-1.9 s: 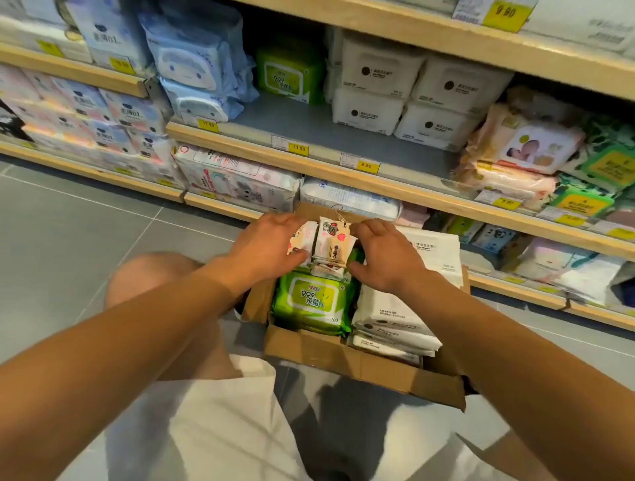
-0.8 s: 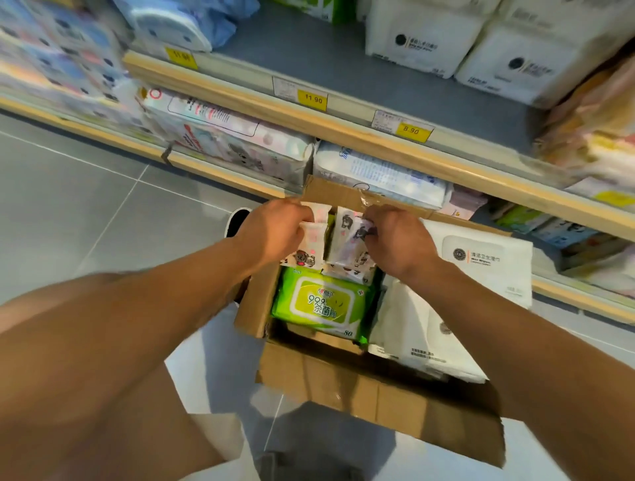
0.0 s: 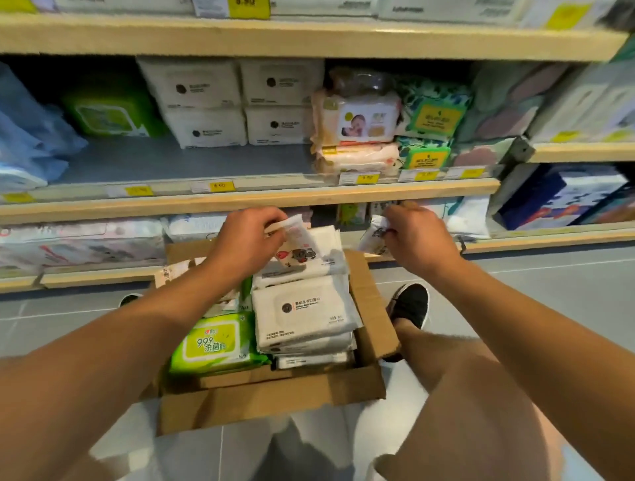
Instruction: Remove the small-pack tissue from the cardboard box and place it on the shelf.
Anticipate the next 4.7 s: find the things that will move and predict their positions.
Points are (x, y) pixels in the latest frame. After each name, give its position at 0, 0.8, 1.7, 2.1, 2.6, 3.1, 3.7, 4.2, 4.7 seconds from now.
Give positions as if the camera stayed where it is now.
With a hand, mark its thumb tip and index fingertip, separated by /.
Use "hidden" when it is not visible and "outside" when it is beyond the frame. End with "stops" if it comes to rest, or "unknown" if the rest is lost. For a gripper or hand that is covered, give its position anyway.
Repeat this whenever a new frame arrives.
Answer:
small cream cartoon tissue pack: (292, 246) (359, 224) (357, 230) (358, 232) (380, 235) (368, 224) (360, 215) stops
small cream cartoon tissue pack: (375, 236) (377, 224) (379, 214) stops
left hand: (286, 228)/(291, 220) (352, 216)/(357, 210) (350, 224)/(353, 218) (352, 225)/(359, 219) (371, 231)/(376, 225) (360, 220)/(364, 215) (360, 219)/(354, 220) (379, 233)/(370, 214) (338, 253)/(331, 223)
right hand: (394, 230)/(394, 231) (395, 230)/(390, 222) (385, 237)/(384, 218) (379, 241)/(382, 220) (388, 249)/(396, 221) (387, 258)/(397, 227) (383, 260)/(392, 229) (399, 252)/(400, 221) (365, 250)/(367, 213)

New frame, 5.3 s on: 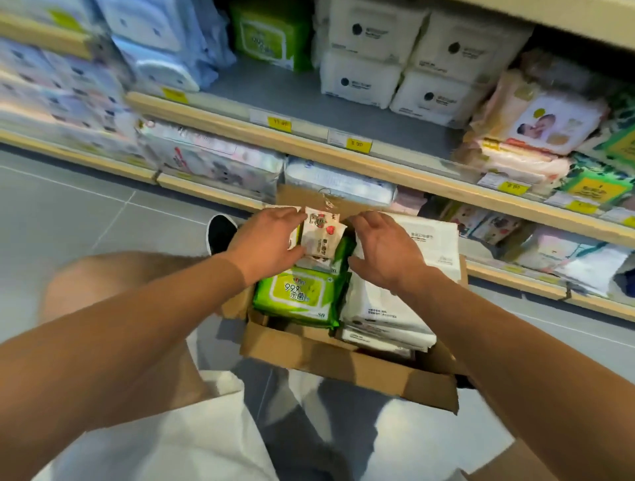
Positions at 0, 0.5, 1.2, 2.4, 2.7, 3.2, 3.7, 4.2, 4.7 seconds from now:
small cream cartoon tissue pack: (294, 232) (294, 232) (279, 228) (533, 244) (509, 242) (489, 236) (485, 236) (485, 237) (504, 243)
small cream cartoon tissue pack: (322, 238) (322, 238) (317, 236) (588, 274) (535, 257) (489, 244) (489, 239) (503, 232) (499, 232)
left hand: (304, 246)/(302, 213) (282, 234)/(285, 203) (266, 216)/(277, 210) (526, 230)/(540, 225) (502, 233)/(514, 229) (485, 227)/(493, 224) (482, 225)/(490, 222) (480, 227)/(487, 223) (493, 237)/(498, 231)
right hand: (351, 256)/(350, 216) (319, 238)/(318, 207) (333, 228)/(327, 221) (615, 280)/(620, 262) (563, 267)/(562, 260) (506, 264)/(508, 252) (501, 253)/(503, 242) (490, 264)/(500, 236) (510, 281)/(534, 253)

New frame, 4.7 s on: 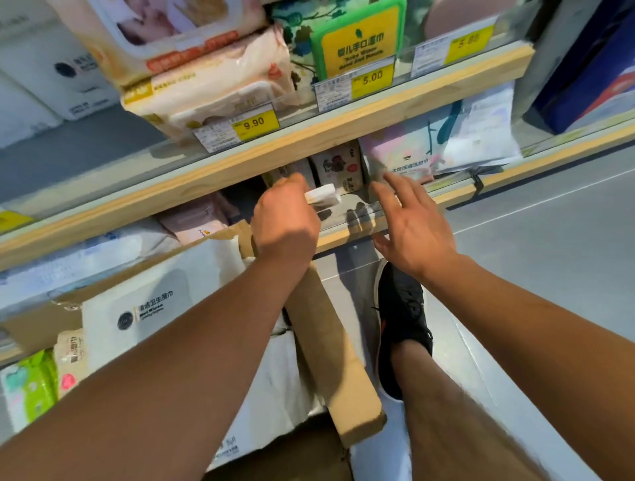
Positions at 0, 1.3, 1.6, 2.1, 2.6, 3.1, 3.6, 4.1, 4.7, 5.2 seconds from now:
small cream cartoon tissue pack: (322, 198) (297, 184) stops
small green tissue pack: (29, 389) (29, 389) (29, 389) (29, 389) (29, 389) (29, 404) outside outside (266, 239) (280, 226)
small beige cartoon tissue pack: (71, 361) (71, 361) (71, 361) (71, 361) (71, 361) (56, 388) outside (175, 291) (377, 205) (336, 198)
left hand: (298, 203)/(302, 188) (318, 231)/(299, 187) (208, 305)/(186, 229) outside outside outside outside outside (233, 241)/(245, 217) (260, 224)/(265, 210)
right hand: (373, 236)/(375, 179) (365, 243)/(355, 178) (280, 293)/(257, 198) outside (45, 408)/(44, 347) (58, 377)/(47, 343) outside (243, 292)/(226, 261) (415, 190)/(408, 173) (355, 196)/(349, 183)

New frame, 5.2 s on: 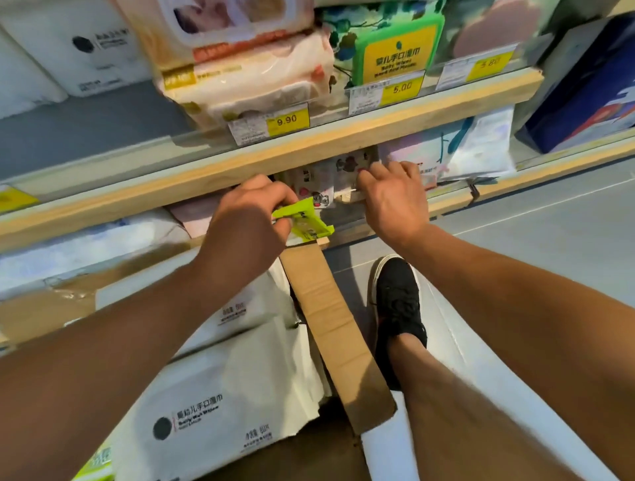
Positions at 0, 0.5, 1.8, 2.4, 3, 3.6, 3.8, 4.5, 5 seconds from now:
small green tissue pack: (305, 221) (302, 218) (330, 201) (325, 189) (313, 182) stops
small beige cartoon tissue pack: (351, 196) (338, 190) (351, 175) stops
small green tissue pack: (23, 385) (23, 385) (23, 385) (23, 385) (23, 385) (23, 385) (23, 385) (23, 385) (19, 400)
small blue panda tissue pack: (91, 356) (91, 356) (91, 356) (91, 356) (91, 356) (91, 356) (91, 356) (91, 356) (60, 379)
left hand: (288, 217)/(294, 204) (285, 213)/(294, 203) (309, 204)/(318, 180) (319, 191)/(312, 177) (318, 258)/(300, 194) outside outside (31, 405)/(10, 351) (3, 406)/outside
right hand: (371, 196)/(366, 183) (360, 187)/(353, 175) (376, 247)/(375, 193) (357, 245)/(364, 192) (362, 259)/(357, 190) (53, 453)/(8, 358) outside (80, 385)/(55, 324) (50, 370)/(40, 343)

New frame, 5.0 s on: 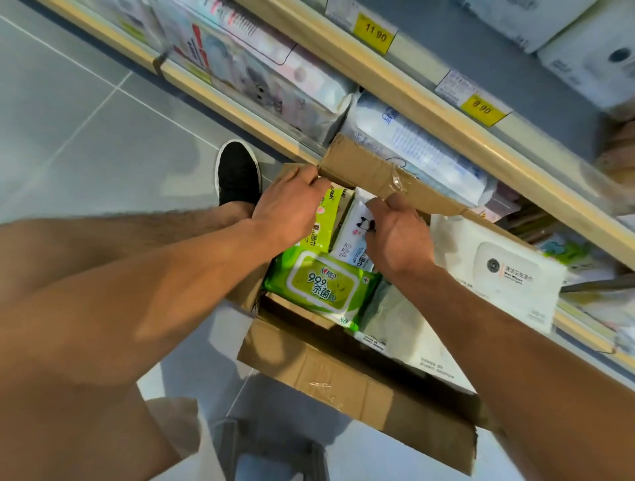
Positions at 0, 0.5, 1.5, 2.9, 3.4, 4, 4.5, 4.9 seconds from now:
small green tissue pack: (323, 218) (376, 231) (609, 321) (588, 296) (557, 272) (567, 267) (557, 258) (557, 258)
small blue panda tissue pack: (355, 231) (461, 254) outside (585, 275) stops
left hand: (309, 211)/(323, 182) (367, 215)/(373, 199) (622, 311)/(631, 307) (603, 291)/(611, 286) (572, 267)/(576, 262) (581, 285)/(584, 255) outside (473, 299)/(510, 238)
right hand: (373, 227)/(372, 201) (498, 265)/(491, 257) outside (549, 312)/(595, 286) (537, 315)/(585, 299) (560, 324)/(606, 298) (628, 353)/outside (492, 311)/(524, 242)

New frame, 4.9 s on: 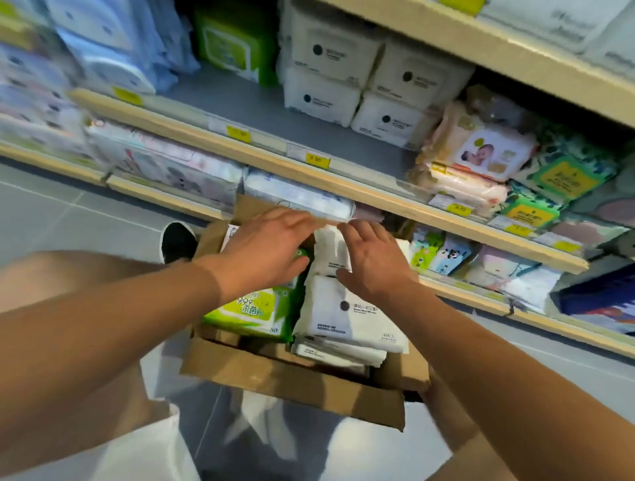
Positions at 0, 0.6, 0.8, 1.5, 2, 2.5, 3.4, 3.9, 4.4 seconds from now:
small beige cartoon tissue pack: (230, 236) (230, 236) (230, 236) (232, 246) (267, 237) (417, 246) (440, 258) (433, 259) (441, 263)
small blue panda tissue pack: (274, 248) (274, 248) (274, 248) (269, 259) (330, 249) (478, 271) (458, 265) (446, 262) (452, 257)
left hand: (308, 255)/(319, 216) (232, 255)/(234, 229) (235, 252)/(240, 223) (221, 236)/(224, 230) (251, 224)/(259, 214) (413, 229)/(421, 223) (437, 249)/(442, 246) (427, 249)/(433, 249) (439, 254)/(440, 251)
right hand: (337, 267)/(340, 221) (271, 267)/(274, 233) (270, 266)/(272, 231) (282, 250)/(276, 242) (351, 243)/(348, 230) (503, 274)/(502, 261) (468, 267)/(466, 260) (461, 268)/(464, 257) (433, 285)/(449, 258)

